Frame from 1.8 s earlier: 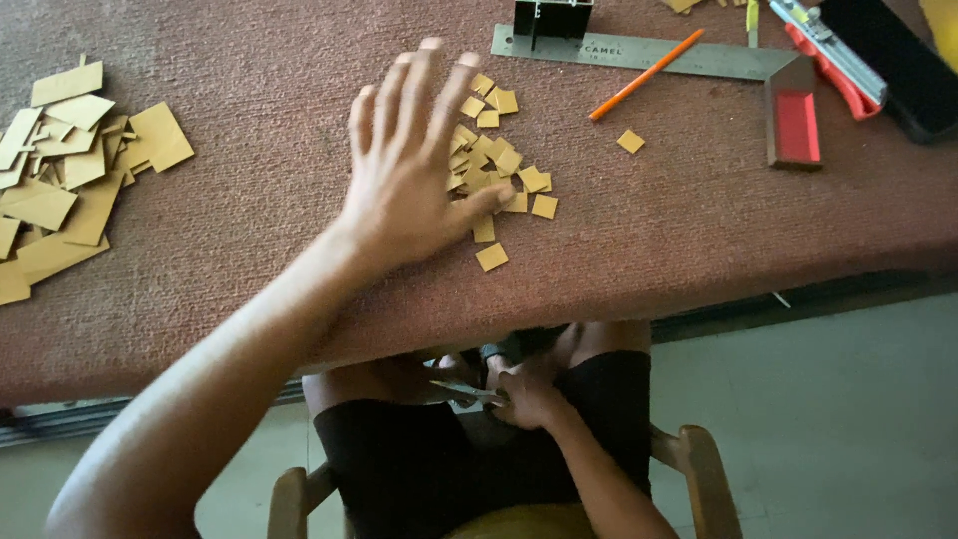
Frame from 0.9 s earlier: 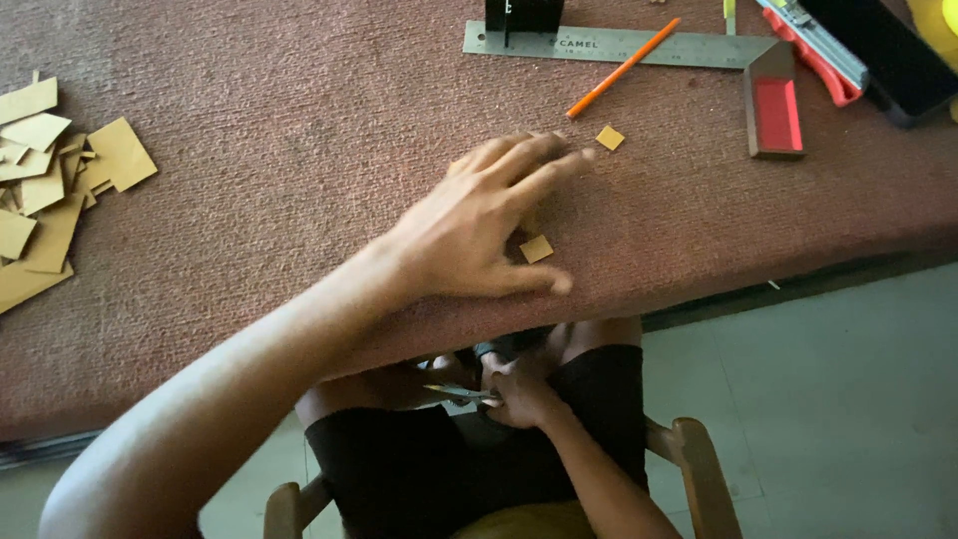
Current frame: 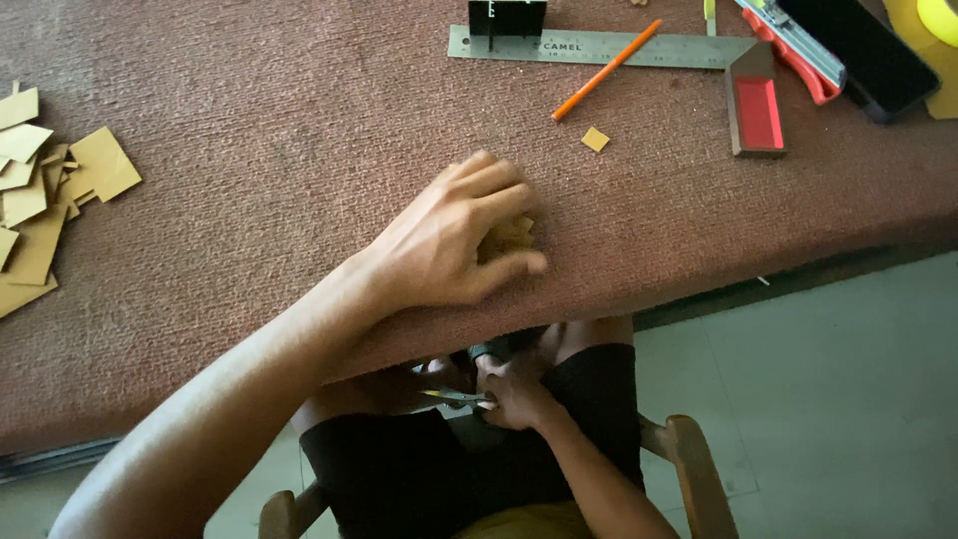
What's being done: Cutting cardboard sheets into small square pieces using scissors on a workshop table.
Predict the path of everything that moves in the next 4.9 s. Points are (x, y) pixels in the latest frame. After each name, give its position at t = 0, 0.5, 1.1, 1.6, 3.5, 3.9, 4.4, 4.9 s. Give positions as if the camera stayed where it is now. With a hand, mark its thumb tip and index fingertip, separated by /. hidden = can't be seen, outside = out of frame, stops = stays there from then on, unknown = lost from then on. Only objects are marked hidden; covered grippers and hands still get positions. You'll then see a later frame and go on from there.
bunch of small cardboard squares: (506, 235) (509, 242) (479, 229) hidden hidden hidden hidden hidden
woven basket: hidden hidden hidden hidden outside outside outside (170, 241)
black-handled scissors: (469, 398) (468, 398) (467, 398) (469, 399) (489, 393) (490, 393) (473, 397) (478, 404)
left hand: (550, 270)/(537, 222) (546, 288)/(565, 203) (503, 263)/(500, 228) (493, 237)/(470, 231) outside outside (24, 288)/(36, 268) (59, 363)/(136, 319)
right hand: (482, 413)/(485, 391) (482, 410)/(486, 395) (481, 417)/(486, 391) (481, 416)/(486, 390) (500, 410)/(500, 378) (501, 409)/(510, 388) (481, 408)/(471, 385) (484, 410)/(489, 399)

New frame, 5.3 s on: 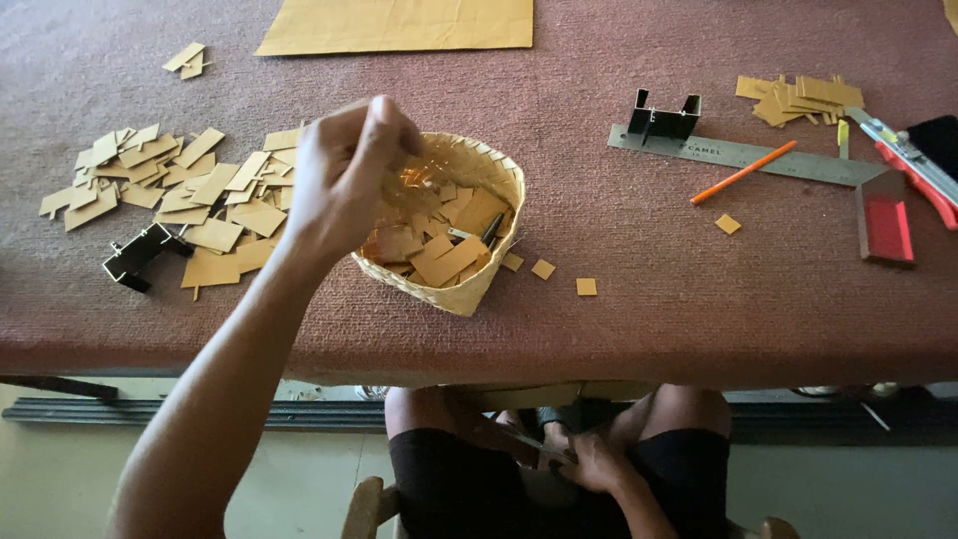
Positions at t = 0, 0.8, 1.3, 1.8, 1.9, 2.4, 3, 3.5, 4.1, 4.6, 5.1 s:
bunch of small cardboard squares: (407, 187) (438, 204) stops
three small cardboard squares: (543, 269) (543, 269) (543, 269) (543, 269) (543, 269) (589, 286) (661, 280) (661, 280) hidden hidden hidden
left hand: (389, 103)/(423, 153) (434, 164)/(479, 129) (447, 121)/(442, 142) (512, 182)/(479, 163) (527, 214)/(512, 188) (587, 293)/(583, 270) (608, 207)/(647, 194) (615, 293)/(609, 246) (599, 348)/(615, 307) (548, 370)/(573, 322) (533, 324)/(561, 323)

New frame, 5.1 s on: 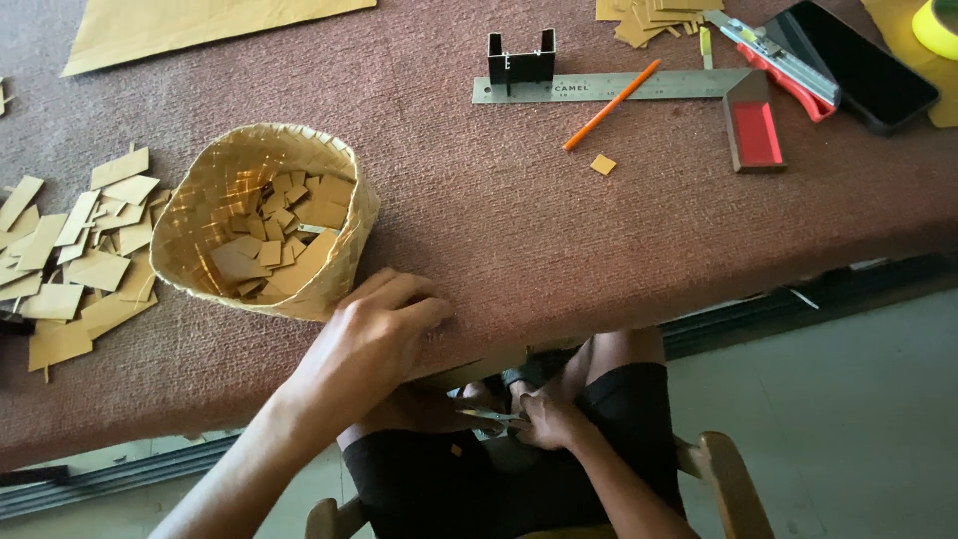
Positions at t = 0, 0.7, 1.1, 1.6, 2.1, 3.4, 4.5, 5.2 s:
large cardboard sheet: (210, 22) (210, 22) (210, 22) (210, 22) (210, 22) (210, 22) outside (385, 295)
black-handled scissors: (507, 419) (505, 420) (508, 420) (505, 417) (510, 420) (511, 413) (506, 412) (521, 448)
left hand: (419, 323)/(448, 314) (286, 212)/(288, 168) (505, 227)/(492, 246) (554, 197)/(552, 202) (374, 296)/(329, 236) (32, 176)/(15, 175) outside (322, 534)/(335, 530)
right hand: (518, 433)/(524, 410) (518, 431)/(521, 409) (520, 431)/(523, 404) (515, 429)/(526, 411) (519, 432)/(521, 411) (515, 423)/(518, 404) (516, 418)/(519, 396) (526, 474)/(524, 452)

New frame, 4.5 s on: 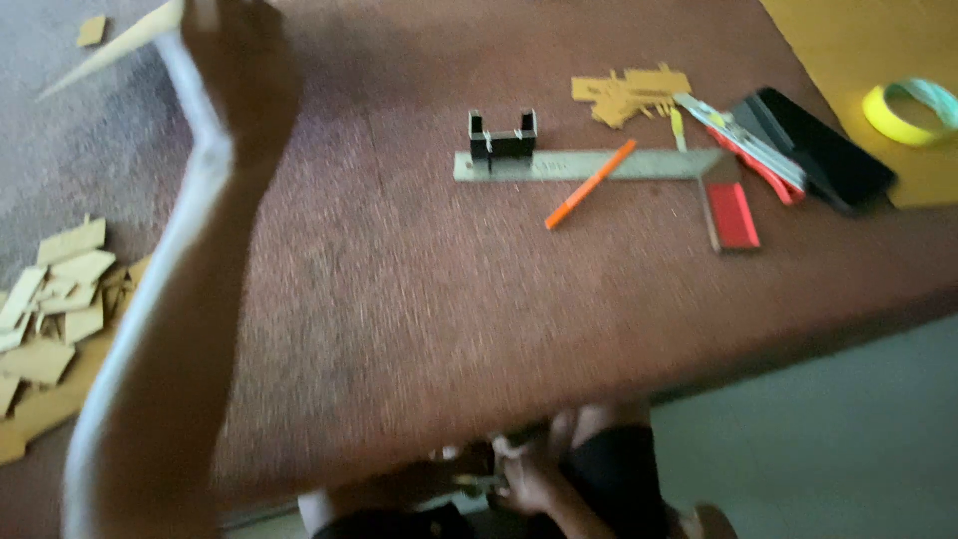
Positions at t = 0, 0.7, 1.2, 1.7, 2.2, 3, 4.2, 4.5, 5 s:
large cardboard sheet: (135, 37) (367, 390) (380, 387) (369, 376) (366, 420) (404, 446) (390, 487) (388, 490) (382, 488)
black-handled scissors: (486, 485) (503, 536) outside outside outside outside outside outside outside
left hand: (242, 16)/(254, 28) outside outside outside outside outside outside outside outside
right hand: (497, 493)/(501, 467) outside outside outside/(535, 526) outside outside outside outside outside

